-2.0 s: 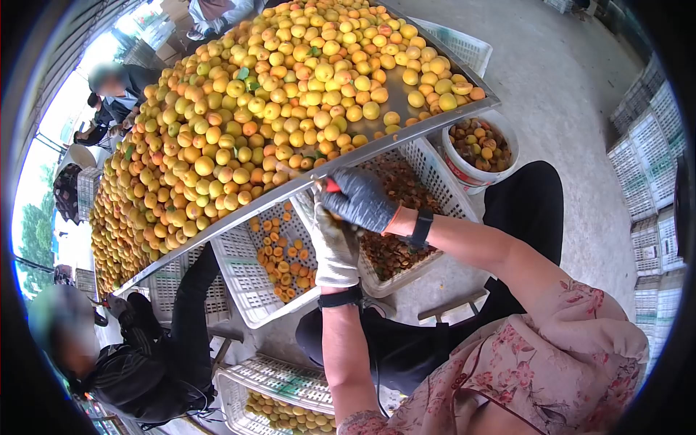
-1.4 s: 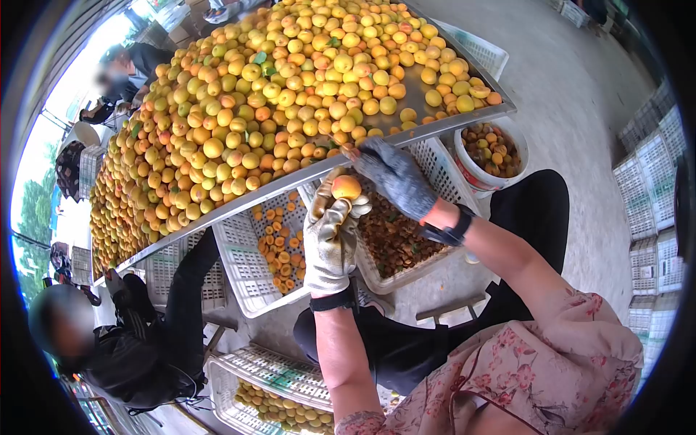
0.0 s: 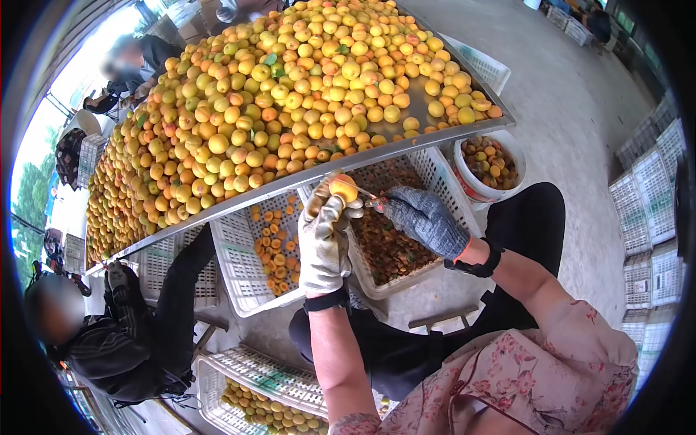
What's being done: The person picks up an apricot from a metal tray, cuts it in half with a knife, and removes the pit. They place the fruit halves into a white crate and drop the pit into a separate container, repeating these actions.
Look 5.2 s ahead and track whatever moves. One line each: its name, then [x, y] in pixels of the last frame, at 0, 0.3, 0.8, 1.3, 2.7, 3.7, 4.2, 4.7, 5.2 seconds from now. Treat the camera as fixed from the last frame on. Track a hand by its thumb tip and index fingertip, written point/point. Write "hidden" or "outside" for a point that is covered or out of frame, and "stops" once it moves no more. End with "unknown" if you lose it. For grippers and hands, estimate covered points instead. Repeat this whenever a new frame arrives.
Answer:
curved knife with red handle: [375, 199] [372, 198] [373, 203] [371, 204] [375, 213] [353, 159] [319, 197] [381, 104] [382, 111]
orange apricot with red blush: [343, 189] [344, 186] [333, 184] [338, 187] [311, 189] hidden hidden [342, 205] [355, 195]
left hand: [335, 198]/[338, 178] [329, 190]/[342, 174] [312, 192]/[332, 175] [329, 194]/[339, 181] [303, 193]/[312, 182] [334, 185]/[331, 182] [319, 204]/[333, 198] [315, 192]/[343, 190] [336, 181]/[356, 175]
right hand: [385, 212]/[385, 206] [380, 204]/[377, 207] [384, 217]/[385, 206] [379, 220]/[383, 205] [392, 228]/[398, 223] [351, 174]/[350, 173] [321, 208]/[325, 187] [371, 119]/[356, 139] [367, 133]/[359, 124]

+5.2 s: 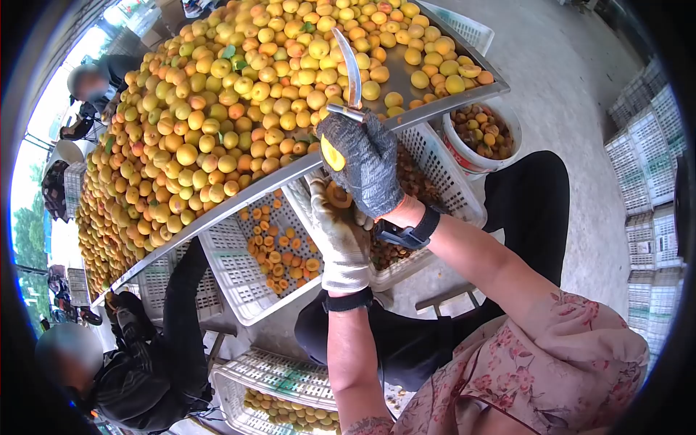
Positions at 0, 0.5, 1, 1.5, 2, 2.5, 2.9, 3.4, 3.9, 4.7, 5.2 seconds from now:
curved knife with red handle: [355, 96] [334, 106] [354, 106] [369, 99] [362, 139] [292, 122] [310, 161] [353, 162] hidden hidden hidden
orange apricot with red blush: [338, 196] [328, 199] [327, 200] [326, 198] [325, 197] [330, 194] [321, 201] [283, 213] hidden hidden hidden
left hand: [314, 183]/[335, 172] [297, 192]/[313, 170] [295, 193]/[320, 195] [327, 183]/[337, 186] [290, 196]/[330, 176] [341, 204]/[321, 177] [339, 207]/[313, 174] [300, 219]/[270, 197] [160, 325]/[145, 300] unknown
right hand: [340, 126]/[328, 115] [319, 137]/[312, 116] [346, 109]/[335, 130] [360, 103]/[348, 125] [366, 158]/[353, 160] [286, 152]/[294, 143] [326, 198]/[336, 191] [354, 169]/[358, 153] unknown

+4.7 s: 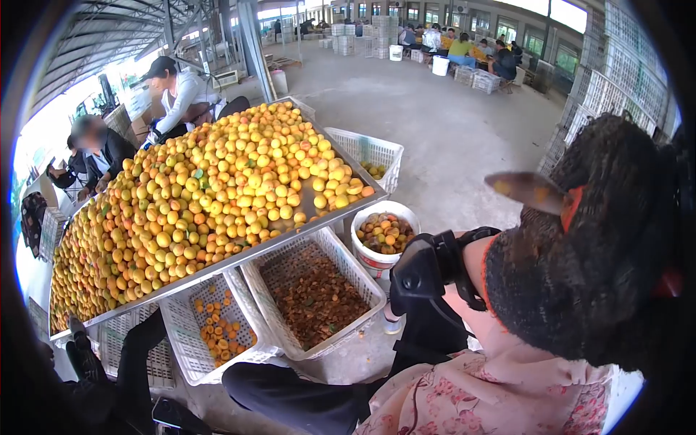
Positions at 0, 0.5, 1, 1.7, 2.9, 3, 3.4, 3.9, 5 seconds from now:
curved knife with red handle: [557, 199] [536, 202] [451, 199] [335, 135] [320, 144] [318, 144] [323, 148] [328, 153] [295, 144]
right hand: [513, 119]/[490, 88] [429, 136]/[409, 108] [401, 143]/[396, 122] [326, 145]/[333, 147] [325, 146]/[323, 139] [327, 148]/[323, 143] [320, 155]/[327, 157] [328, 165]/[324, 162] [295, 156]/[299, 150]

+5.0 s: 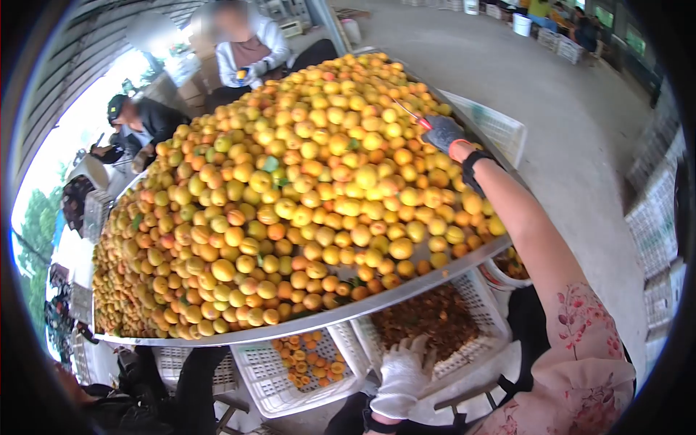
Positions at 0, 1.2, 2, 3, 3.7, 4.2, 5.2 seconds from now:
curved knife with red handle: [420, 120] [412, 153] [357, 206] [360, 380] [358, 377] [359, 360] [368, 356]
yellow-orange apricot: hidden hidden hidden [317, 385] [328, 375] [331, 346] [341, 348]
left hand: [433, 351]/[422, 336] [436, 358]/[425, 343] [393, 348]/[385, 336] [305, 403]/[304, 362] [315, 386]/[317, 362] [320, 358]/[327, 337] [323, 351]/[350, 339]
right hand: [422, 138]/[424, 128] [407, 170]/[415, 161] [366, 215]/[360, 197] [380, 390]/[371, 383] [370, 389]/[368, 372] [368, 374]/[369, 357] [377, 367]/[384, 359]

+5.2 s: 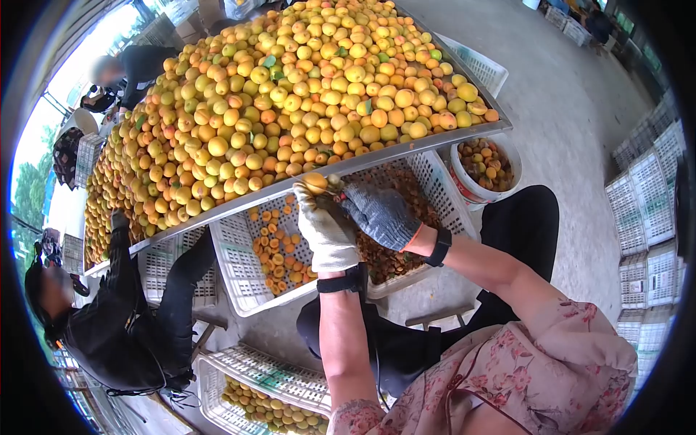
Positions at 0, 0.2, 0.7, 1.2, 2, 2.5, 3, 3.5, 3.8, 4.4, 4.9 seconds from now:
curved knife with red handle: [337, 195] [361, 196] [345, 161] [370, 103] [391, 100] [388, 119] [380, 101] [262, 144] [296, 178] [370, 139] [348, 123]
yellow-orange apricot: [314, 184] [301, 186] [310, 195] [319, 204] [352, 198] [329, 197] [303, 196] [303, 206] [304, 206] hidden hidden
left hand: [298, 184]/[323, 177] [284, 190]/[300, 176] [334, 185]/[336, 175] [292, 195]/[326, 186] [329, 185]/[345, 178] [355, 185]/[352, 180] [293, 196]/[293, 169] [310, 216]/[292, 192] [312, 217]/[289, 188] [282, 226]/[249, 209] [325, 177]/[329, 166]
right hand: [345, 205]/[353, 202] [370, 209]/[376, 206] [339, 174]/[349, 175] [362, 121]/[351, 140] [379, 119]/[365, 121] [382, 124]/[372, 135] [374, 119]/[362, 131] [264, 163]/[271, 162] [302, 201]/[312, 199] [365, 147]/[373, 147] [352, 147]/[349, 124]

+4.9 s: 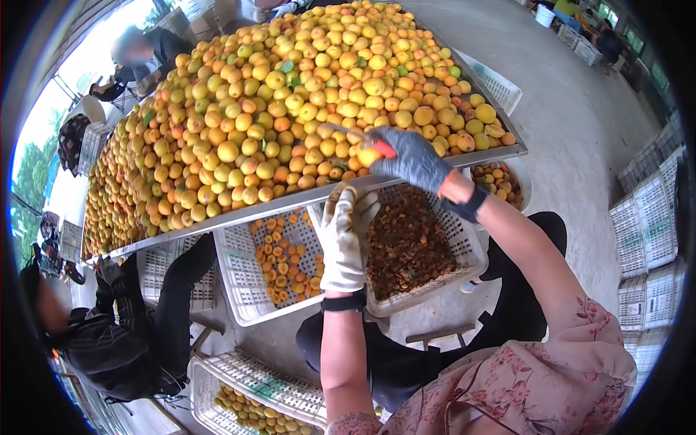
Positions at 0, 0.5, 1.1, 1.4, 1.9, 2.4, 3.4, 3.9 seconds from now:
curved knife with red handle: [370, 140] [375, 206] [377, 209] [359, 209] [368, 200] [370, 202] [373, 172] [357, 138]
orange apricot: [369, 156] [341, 199] [351, 201] [341, 196] [351, 189] [352, 190] [335, 221] [340, 233]
left hand: [343, 196]/[347, 184] [335, 210]/[331, 184] [340, 203]/[341, 189] [329, 201]/[351, 189] [339, 194]/[348, 185] [336, 192]/[347, 187] [314, 223]/[335, 204] [316, 230]/[332, 220]
right hand: [373, 167]/[370, 141] [386, 220]/[384, 202] [388, 222]/[388, 210] [366, 219]/[365, 214] [375, 208]/[374, 208] [377, 209]/[377, 203] [378, 195]/[371, 205] [343, 171]/[329, 163]

